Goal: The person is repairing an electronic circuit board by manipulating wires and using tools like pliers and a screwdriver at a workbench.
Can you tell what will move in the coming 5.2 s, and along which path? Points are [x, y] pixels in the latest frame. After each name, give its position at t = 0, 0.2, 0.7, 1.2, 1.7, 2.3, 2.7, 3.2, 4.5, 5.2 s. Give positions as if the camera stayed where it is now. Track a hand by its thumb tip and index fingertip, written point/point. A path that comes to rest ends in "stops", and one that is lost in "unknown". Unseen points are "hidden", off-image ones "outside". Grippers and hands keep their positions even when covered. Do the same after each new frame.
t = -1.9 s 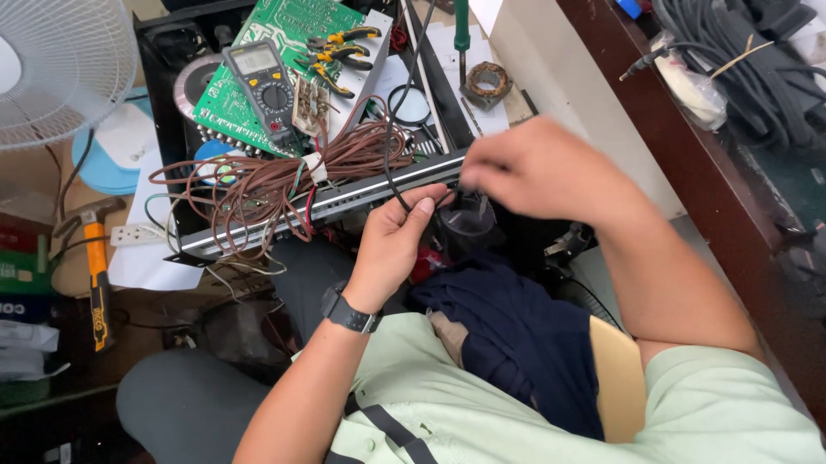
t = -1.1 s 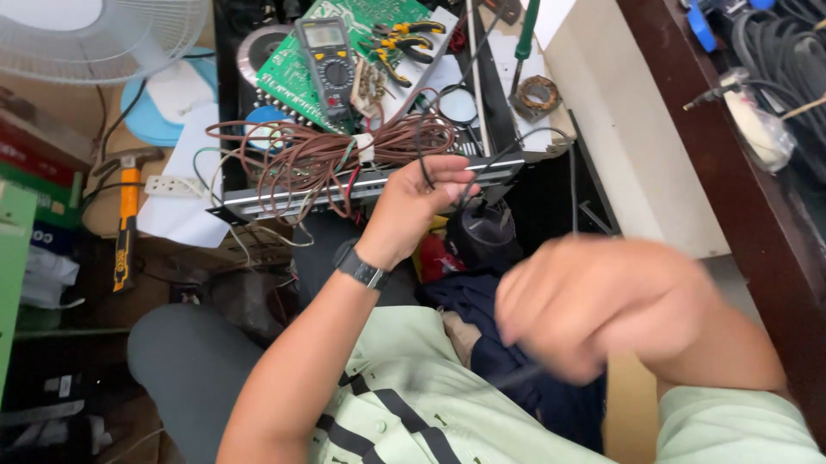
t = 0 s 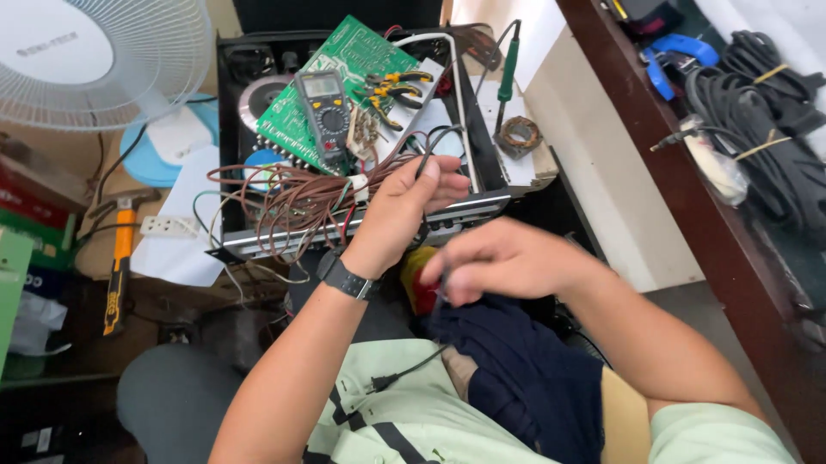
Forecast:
black power cord with plug: [425, 219] [428, 220] [420, 236] [476, 177] [430, 222] [486, 234] [422, 212] [486, 196] [359, 340] [138, 287]
left hand: [431, 166]/[455, 161] [412, 144]/[455, 143] [388, 150]/[429, 141] [421, 185]/[426, 166] [426, 198]/[461, 220] [428, 205]/[437, 227] [416, 175]/[399, 178] [350, 227]/[342, 178] [213, 297]/[239, 284] [129, 284]/[146, 265]
right hand: [453, 280]/[432, 274] [426, 279]/[438, 278] [440, 246]/[433, 243] [560, 145]/[541, 153] [463, 231]/[437, 240] [514, 168]/[491, 182] [439, 218]/[428, 199] [513, 207]/[497, 192] [298, 237]/[280, 216] [195, 350]/[186, 348]

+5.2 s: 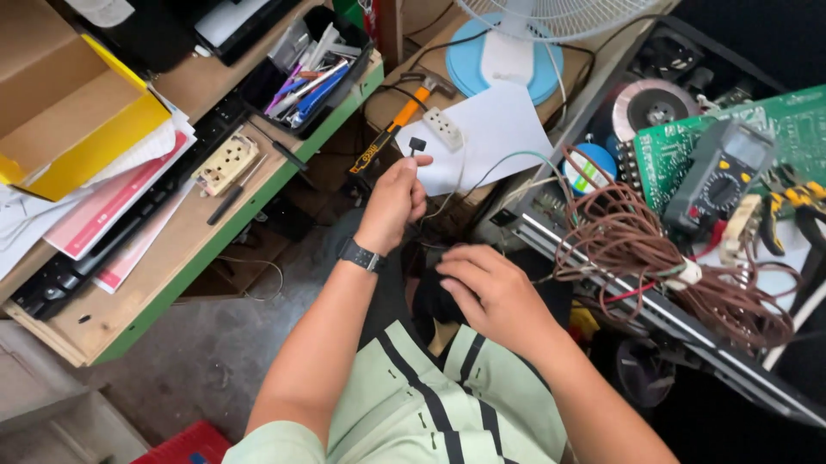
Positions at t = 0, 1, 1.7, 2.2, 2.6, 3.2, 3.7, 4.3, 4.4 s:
green-handled soldering iron: outside outside outside outside outside outside [503, 253] [424, 246] [415, 237]
black power cord with plug: [417, 174] [431, 110] [446, 124] [437, 115] [428, 107] stops
left hand: [412, 165]/[430, 159] [424, 115]/[434, 120] [438, 123]/[439, 130] [496, 116]/[493, 93] [547, 197]/[558, 184] [578, 234]/[577, 222] [521, 256]/[554, 263] [421, 250]/[442, 255] [410, 241]/[432, 245]
right hand: [445, 280]/[438, 271] [445, 284]/[435, 285] [449, 280]/[437, 279] outside outside outside [504, 325]/[507, 302] [427, 305]/[412, 289] [433, 291]/[413, 277]

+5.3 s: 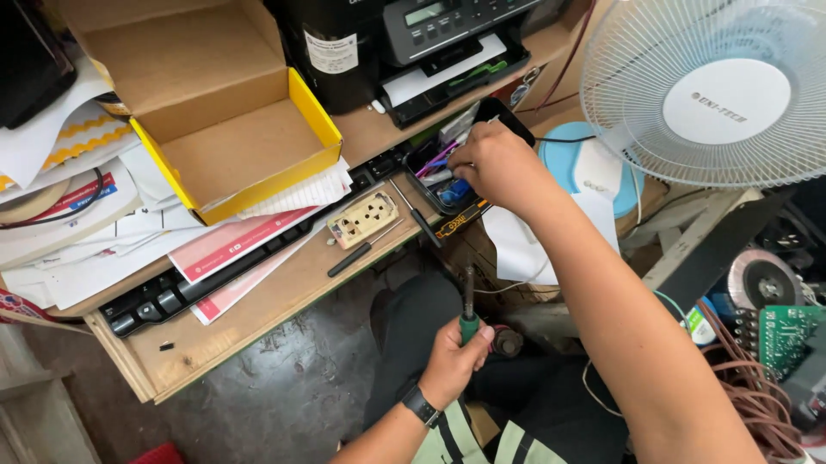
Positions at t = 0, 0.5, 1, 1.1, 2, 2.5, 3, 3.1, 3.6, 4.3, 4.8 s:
green-handled soldering iron: [469, 325] [472, 326] [471, 324] [475, 327] [486, 321] [486, 322] [484, 323] [483, 323] [484, 321] [485, 322] [473, 316]
right hand: [459, 171]/[451, 168] [484, 146]/[483, 146] [497, 136]/[485, 140] [523, 145]/[492, 153] [508, 179]/[463, 187] [511, 179]/[466, 186] [489, 182]/[471, 195] [483, 184]/[470, 194] [484, 198]/[474, 190] [477, 159]/[469, 159] [465, 157]/[446, 165]

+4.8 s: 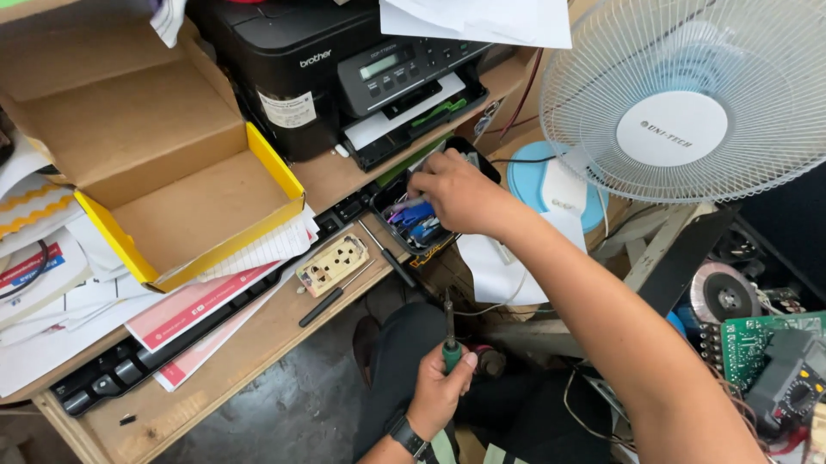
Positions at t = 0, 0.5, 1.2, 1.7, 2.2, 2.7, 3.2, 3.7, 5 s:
green-handled soldering iron: [452, 352] [413, 314] [405, 293] [403, 293] [403, 294] [402, 291] [403, 294] [406, 298] [413, 297]
purple craft knife: [404, 201] [404, 201] [404, 201] [404, 201] [413, 191] [489, 155] [413, 207] [428, 216] [428, 216]
left hand: [472, 354]/[466, 374] [443, 318]/[449, 320] [431, 297]/[425, 256] [428, 299]/[422, 257] [428, 299]/[421, 256] [428, 297]/[423, 255] [428, 296]/[427, 261] [433, 300]/[433, 265] [439, 302]/[440, 266]
right hand: [432, 192]/[415, 200] [444, 195]/[431, 208] [438, 207]/[416, 218] [423, 204]/[402, 193] [448, 199]/[422, 209] [478, 164]/[482, 149] [436, 202]/[418, 201] [443, 185]/[424, 186] [449, 189]/[429, 189]

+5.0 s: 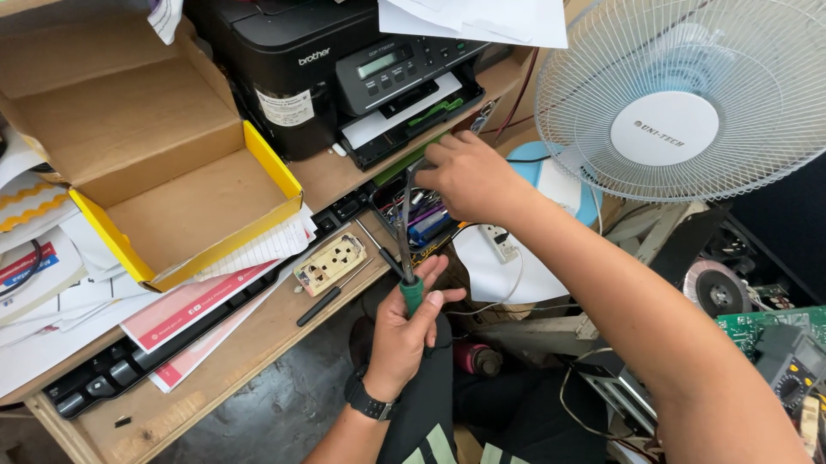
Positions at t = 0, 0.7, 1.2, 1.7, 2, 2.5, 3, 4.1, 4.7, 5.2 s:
green-handled soldering iron: [412, 291] [417, 310] [433, 443] outside outside outside outside outside outside outside
small scraper blade with black and white handle: [419, 168] [483, 161] [462, 369] [430, 443] [430, 441] [425, 426] [392, 449] [406, 419] stops
left hand: [438, 296]/[438, 261] [426, 320]/[442, 304] [444, 453]/[447, 452] outside outside outside outside outside outside outside
right hand: [446, 185]/[426, 185] [489, 182]/[486, 174] [485, 379]/[471, 366] [453, 443]/[435, 437] [451, 439]/[435, 435] [450, 426]/[430, 424] [418, 436]/[395, 442] [430, 424]/[413, 424] stops

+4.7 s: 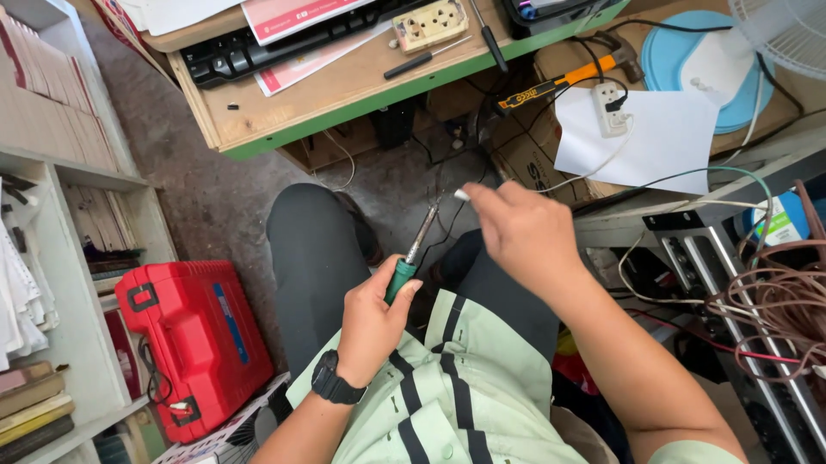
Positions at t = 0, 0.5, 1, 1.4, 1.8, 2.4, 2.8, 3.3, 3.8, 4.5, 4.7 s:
small scraper blade with black and white handle: [462, 195] [465, 193] [456, 193] [445, 208] [445, 203] [436, 202] [435, 196] [436, 192] [439, 189] [436, 184] [428, 200]
left hand: [413, 283]/[401, 256] [415, 284]/[405, 261] [414, 282]/[424, 279] [412, 282]/[422, 276] [408, 281]/[424, 278] [397, 277]/[422, 280] [394, 275]/[419, 278] [399, 277]/[417, 278] [393, 275]/[417, 282] stops
right hand: [486, 203]/[468, 195] [487, 203]/[469, 193] [480, 203]/[464, 195] [474, 210]/[456, 204] [474, 209]/[457, 203] [462, 203]/[448, 201] [458, 202]/[445, 198] [459, 199]/[445, 194] [457, 197]/[450, 194] [457, 192]/[449, 189] [453, 198]/[446, 198]

